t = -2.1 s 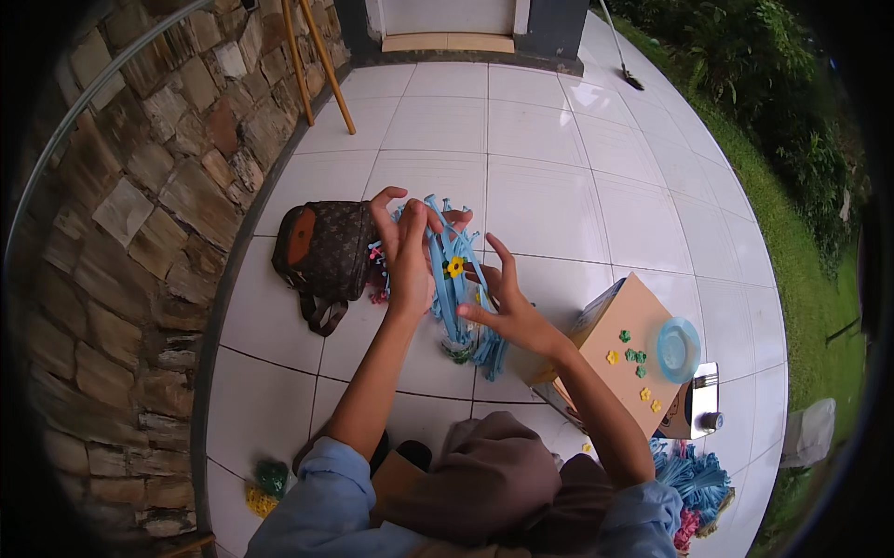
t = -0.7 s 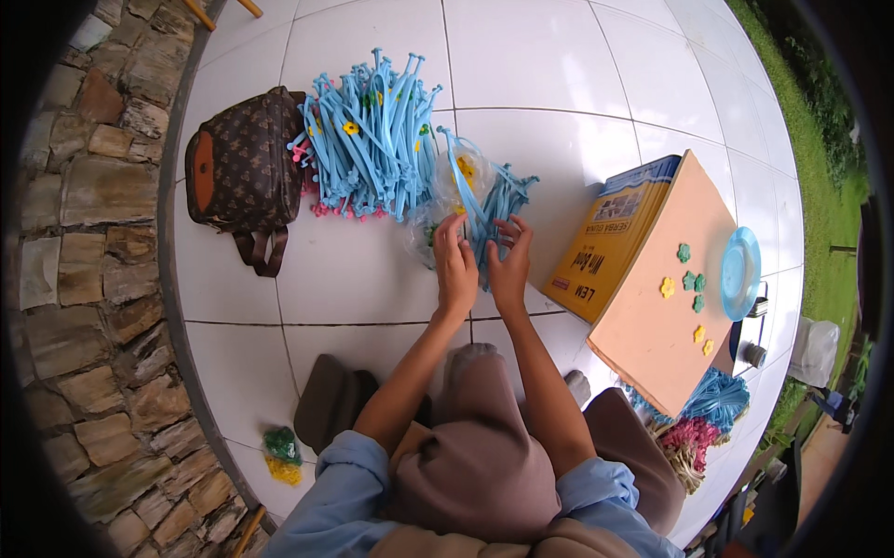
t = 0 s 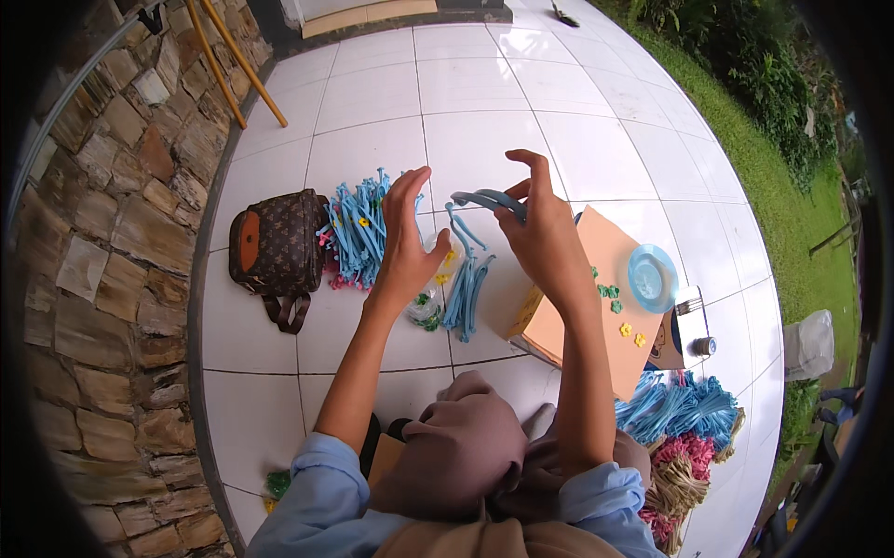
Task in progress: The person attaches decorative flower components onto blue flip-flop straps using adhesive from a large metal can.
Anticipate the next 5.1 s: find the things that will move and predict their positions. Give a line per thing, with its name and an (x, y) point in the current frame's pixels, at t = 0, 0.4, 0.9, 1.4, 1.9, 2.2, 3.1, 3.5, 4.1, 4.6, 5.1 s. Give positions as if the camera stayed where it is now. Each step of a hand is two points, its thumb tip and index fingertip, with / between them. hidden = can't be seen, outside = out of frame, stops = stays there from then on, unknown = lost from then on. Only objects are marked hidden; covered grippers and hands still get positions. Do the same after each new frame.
blue flip-flop strap pair: (497, 202) (648, 237) (676, 365) (614, 344) (584, 313) (587, 320) (583, 325) (591, 324) (599, 327) stops
yellow plastic flower: (626, 329) (626, 329) (626, 329) (626, 329) (626, 329) (621, 333) (619, 335) (645, 325) (623, 319) stops
left hand: (438, 226)/(427, 175) (597, 244)/(599, 225) (637, 358)/(636, 342) (627, 355)/(610, 335) (593, 313)/(578, 313) (601, 319)/(585, 320) (605, 331)/(587, 320) (604, 318)/(594, 315) (608, 325)/(601, 307) (611, 326)/(604, 313) (608, 328)/(598, 325)
right hand: (506, 214)/(518, 162) (691, 271)/(724, 184) (717, 364)/(757, 325) (720, 362)/(759, 326) (616, 345)/(634, 317) (614, 347)/(637, 317) (611, 360)/(618, 338) (647, 333)/(674, 317) (635, 321)/(646, 319) (632, 317)/(648, 317) (622, 315)/(653, 304)

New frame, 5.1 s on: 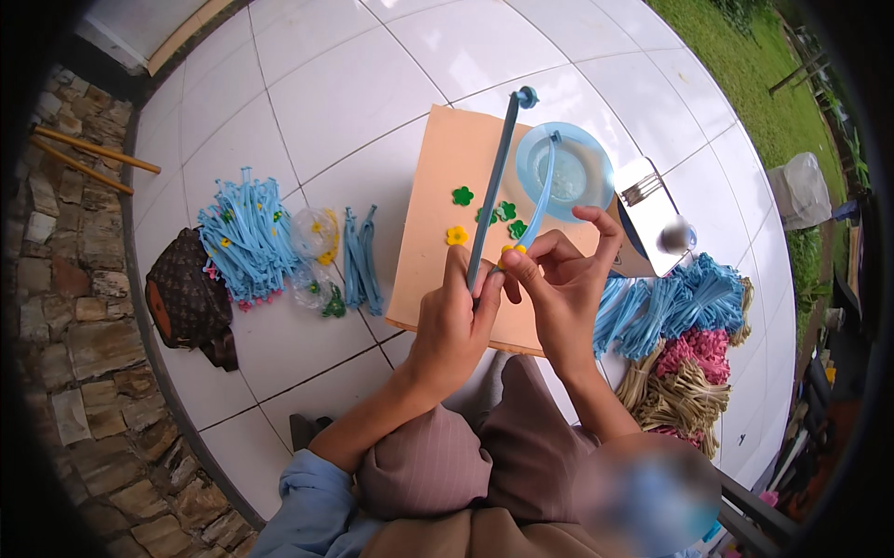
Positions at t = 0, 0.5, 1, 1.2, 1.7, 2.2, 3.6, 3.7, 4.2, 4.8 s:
blue flip-flop strap pair: (483, 279) (364, 317) (301, 404) (374, 438) (513, 346) (468, 348) (500, 323) (430, 271) (437, 257) (447, 275)
yellow plastic flower: (514, 254) (373, 260) hidden hidden hidden hidden hidden hidden (441, 369) hidden
green plastic flower: (517, 229) (517, 229) (517, 229) (517, 229) (517, 229) (517, 229) (517, 229) (517, 229) (517, 229) (499, 277)
left hand: (497, 277)/(475, 281) (388, 303)/(348, 297) (156, 317)/(94, 287) (298, 401)/(268, 367) (332, 321)/(344, 304) (433, 313)/(482, 328) (476, 320)/(478, 342) (420, 273)/(445, 311) (427, 252)/(453, 268) (486, 266)/(461, 279)
right hand: (509, 254)/(568, 214) (474, 261)/(503, 186) (248, 383)/(235, 281) (317, 393)/(299, 317) (642, 345)/(628, 229) (729, 376)/(763, 282) (702, 311)/(744, 253) (663, 276)/(688, 223) (526, 243)/(531, 215) (499, 293)/(518, 243)

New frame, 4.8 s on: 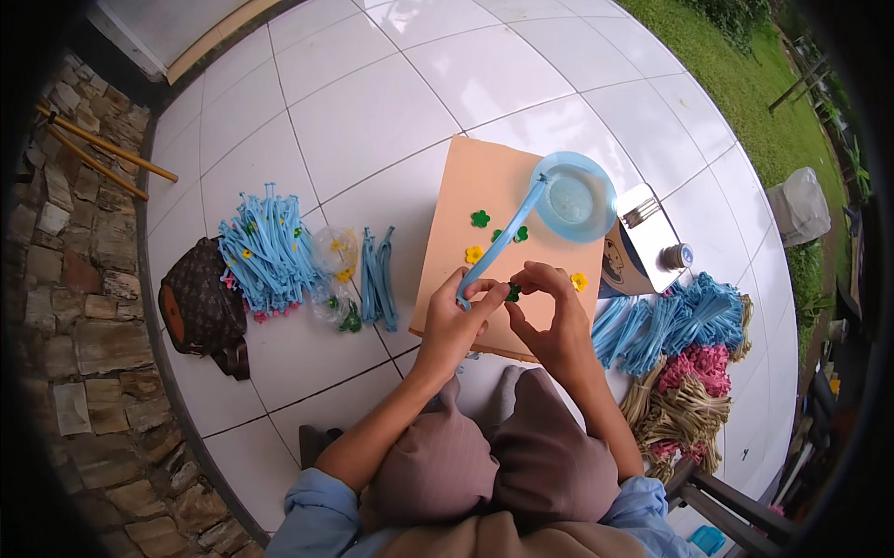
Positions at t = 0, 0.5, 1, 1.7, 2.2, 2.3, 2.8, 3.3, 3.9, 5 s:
blue flip-flop strap pair: (465, 290) (460, 290) (492, 278) (497, 279) (501, 277) (501, 276) (439, 293) (243, 310) (214, 295) (259, 262)
green plastic flower: (513, 292) (506, 296) (520, 275) (511, 269) (517, 265) (517, 265) (456, 283) (275, 300) hidden hidden
left hand: (501, 283)/(478, 294) (497, 286)/(472, 299) (481, 274)/(494, 300) (486, 280)/(493, 305) (490, 280)/(498, 300) (492, 283)/(499, 302) (431, 291)/(433, 324) (235, 399)/(167, 305) (171, 272)/(157, 263) (268, 282)/(261, 271)
right hand: (512, 306)/(530, 261) (517, 309)/(524, 291) (538, 276)/(565, 249) (526, 271)/(562, 252) (504, 267)/(564, 218) (505, 267)/(564, 220) (552, 255)/(596, 188) (332, 256)/(337, 164) (292, 241)/(276, 249) (318, 251)/(314, 231)

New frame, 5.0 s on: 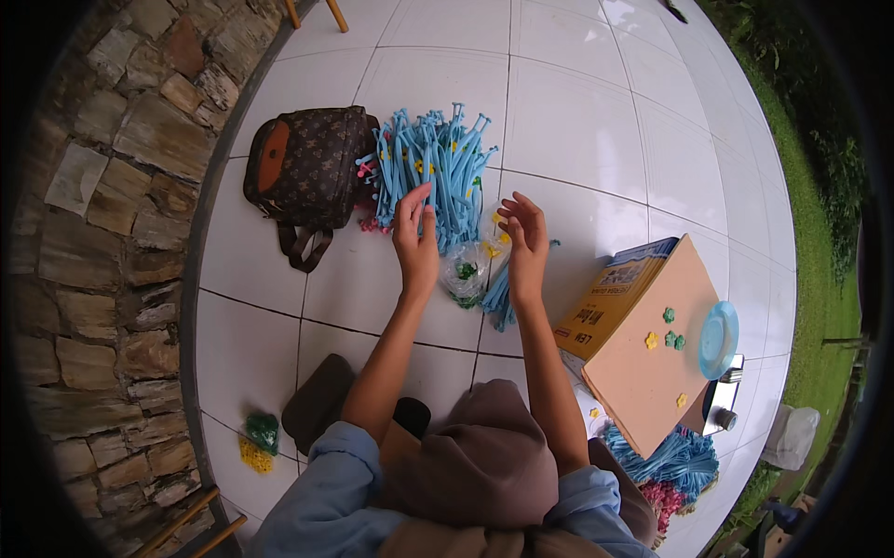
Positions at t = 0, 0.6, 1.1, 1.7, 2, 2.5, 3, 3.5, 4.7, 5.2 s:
blue flip-flop strap pair: (500, 286) (521, 272) (593, 262) (815, 464) (811, 435) (753, 491) (729, 489) (673, 423) (665, 393) (676, 389)
yellow plastic flower: (682, 400) (682, 400) (682, 400) (682, 400) (682, 400) (682, 400) (682, 400) (682, 400) (683, 419) (693, 416)
left hand: (439, 208)/(437, 191) (501, 297)/(506, 277) (578, 278)/(579, 250) (784, 481)/(791, 451) (794, 429)/(784, 411) (736, 442)/(803, 436) (688, 456)/(682, 438) (666, 427)/(672, 400) (672, 407)/(665, 386) (678, 391)/(669, 380)
right hand: (514, 222)/(520, 199) (515, 304)/(533, 290) (585, 302)/(630, 285) (779, 435)/(813, 406) (774, 442)/(813, 420) (732, 490)/(786, 449) (725, 499)/(784, 476) (721, 458)/(754, 451) (668, 424)/(710, 409) (686, 424)/(720, 423)

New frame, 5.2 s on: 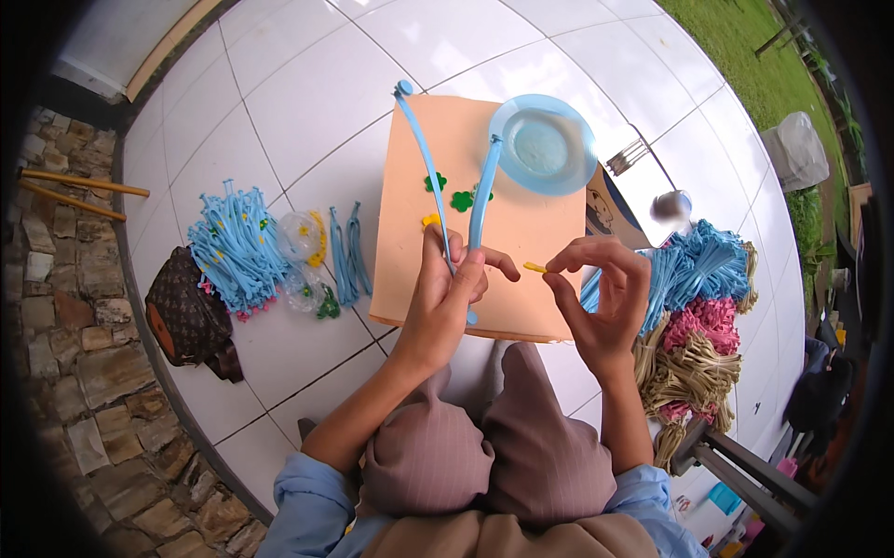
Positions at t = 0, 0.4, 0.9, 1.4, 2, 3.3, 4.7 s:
blue flip-flop strap pair: (464, 262) (471, 282) (478, 279) (479, 278) (465, 291) (545, 358) (393, 223)
yellow plastic flower: (535, 266) (519, 256) (501, 248) (503, 249) (490, 252) hidden hidden
left hand: (487, 255)/(456, 257) (485, 269)/(465, 276) (490, 277)/(474, 276) (493, 275)/(477, 278) (482, 279)/(462, 283) (404, 346)/(438, 306) (386, 202)/(410, 217)
right hand: (548, 277)/(588, 242) (538, 255)/(565, 220) (522, 249)/(558, 225) (515, 242)/(554, 215) (499, 241)/(548, 198) (631, 352)/(641, 201) (531, 229)/(541, 184)

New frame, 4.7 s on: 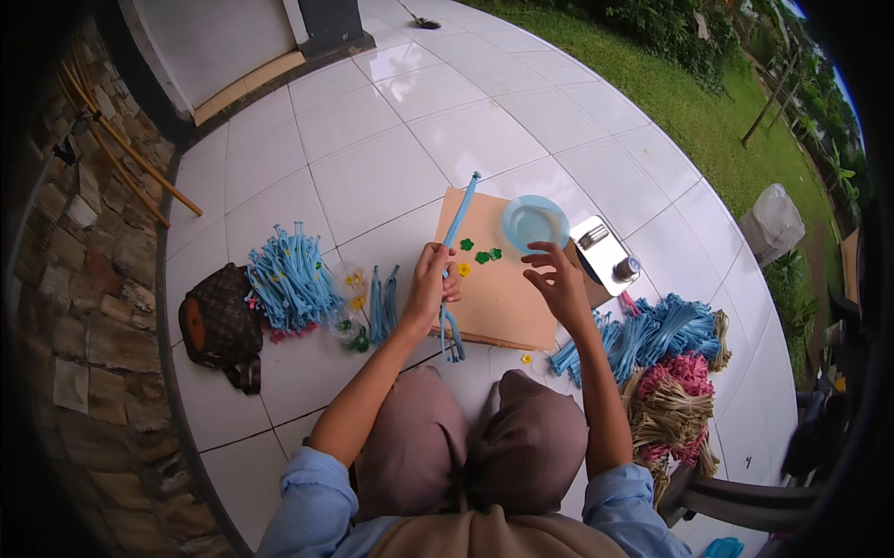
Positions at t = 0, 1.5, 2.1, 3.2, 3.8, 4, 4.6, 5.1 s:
blue flip-flop strap pair: (446, 258) (457, 278) (475, 259) (485, 260) (488, 266) (490, 268) (487, 269) (379, 229)
green plastic flower: (496, 254) (483, 263) (484, 252) (493, 251) (490, 263) (483, 278) (490, 274) (413, 213)
left hand: (444, 244)/(456, 257) (478, 268)/(476, 277) (470, 259)/(481, 270) (481, 264)/(489, 273) (480, 270)/(493, 279) (474, 280)/(488, 294) (490, 269)/(482, 271) (390, 262)/(368, 210)
right hand: (525, 274)/(532, 247) (496, 285)/(491, 257) (491, 255)/(521, 241) (487, 254)/(524, 222) (498, 247)/(541, 213) (507, 235)/(561, 191) (600, 257)/(683, 242) (452, 192)/(439, 160)

